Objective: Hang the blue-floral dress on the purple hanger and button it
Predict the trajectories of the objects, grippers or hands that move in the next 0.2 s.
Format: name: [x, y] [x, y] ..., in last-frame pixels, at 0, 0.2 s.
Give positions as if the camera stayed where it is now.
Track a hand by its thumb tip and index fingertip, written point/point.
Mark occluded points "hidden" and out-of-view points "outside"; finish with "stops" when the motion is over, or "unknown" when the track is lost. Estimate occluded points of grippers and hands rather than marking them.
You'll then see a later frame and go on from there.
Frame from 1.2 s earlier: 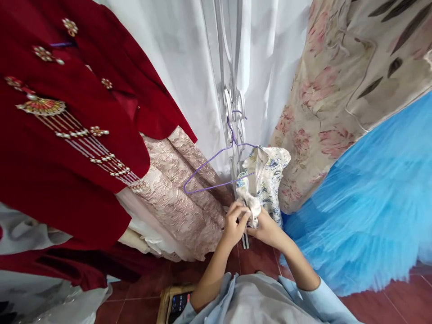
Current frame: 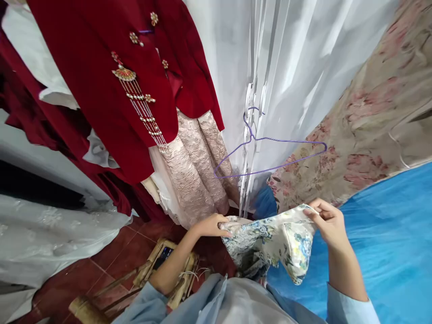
blue-floral white dress: [270, 241] [260, 232]
left hand: [232, 237]/[226, 231] [215, 207]/[215, 208]

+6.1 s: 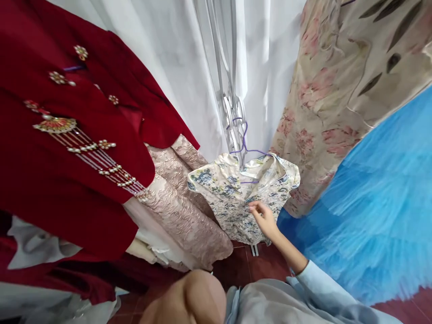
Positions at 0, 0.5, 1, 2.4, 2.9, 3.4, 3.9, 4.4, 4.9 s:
blue-floral white dress: [242, 198] [242, 195] [244, 190] [251, 200] [256, 194] [251, 192] [255, 198] [249, 239] [273, 235]
right hand: [253, 205]/[252, 205] [243, 196]/[246, 197] [244, 200]/[245, 204] [251, 171]/[254, 179] [251, 178]/[255, 184] [252, 210]/[263, 217] [245, 213]/[245, 215] [249, 230]/[248, 229] [295, 207]/[289, 207]

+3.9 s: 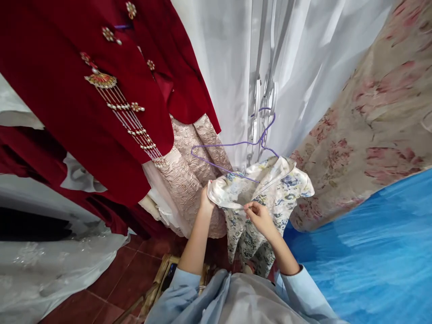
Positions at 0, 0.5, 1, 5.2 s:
blue-floral white dress: [260, 198] [242, 233] [267, 239] [248, 197]
left hand: [212, 179]/[215, 184] [254, 211]/[256, 214] [237, 226]/[242, 227] [217, 217]/[232, 214]
right hand: [245, 208]/[245, 210] [244, 226]/[244, 224] [300, 221]/[294, 219] [243, 219]/[246, 220]

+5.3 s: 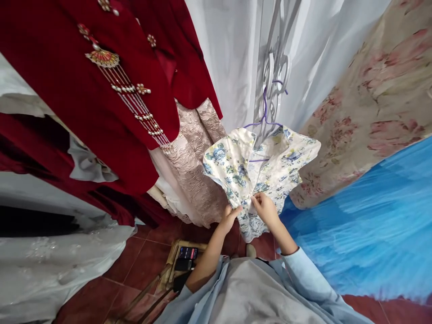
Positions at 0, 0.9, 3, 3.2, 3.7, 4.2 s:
blue-floral white dress: [255, 176] [259, 179] [251, 172] [261, 189] [273, 206] [260, 191]
right hand: [252, 198]/[254, 201] [247, 216]/[252, 227] [244, 187]/[249, 193] [239, 196]/[242, 190] [300, 177]/[303, 183] [280, 138]/[279, 143]

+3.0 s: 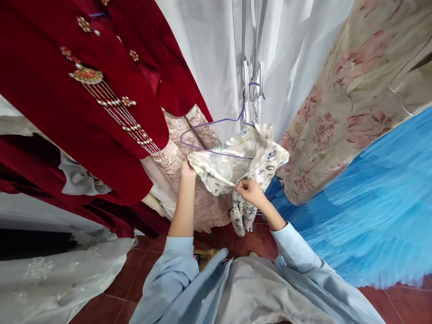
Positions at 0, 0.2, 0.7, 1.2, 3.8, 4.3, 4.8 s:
blue-floral white dress: [242, 173] [253, 189] [263, 204] [250, 191] [241, 177] [244, 172] [247, 168]
right hand: [236, 188]/[241, 194] [232, 197]/[235, 191] [285, 174]/[290, 180] [265, 138]/[266, 143] [259, 189]/[261, 186] [248, 192]/[252, 197] [251, 189]/[255, 197]

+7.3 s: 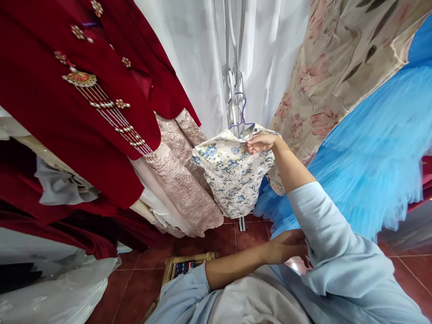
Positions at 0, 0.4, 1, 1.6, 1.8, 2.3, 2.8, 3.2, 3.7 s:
blue-floral white dress: [234, 171] [235, 170] [240, 164] [244, 168] [245, 166] [235, 165] [241, 167] [235, 167] [239, 165]
left hand: [316, 247]/[318, 250] [309, 298]/[306, 289] [269, 205]/[275, 206] [244, 139]/[247, 141] [246, 135]/[248, 138] [183, 130]/[183, 133] [193, 158]/[192, 160] [185, 147]/[185, 148] [250, 200]/[246, 197]
right hand: [245, 146]/[250, 146] [251, 143]/[254, 145] [249, 142]/[250, 148] [248, 142]/[250, 150] [247, 144]/[250, 150] [240, 177]/[242, 182] [235, 196]/[233, 196] [236, 166]/[236, 169] [224, 149]/[222, 151]

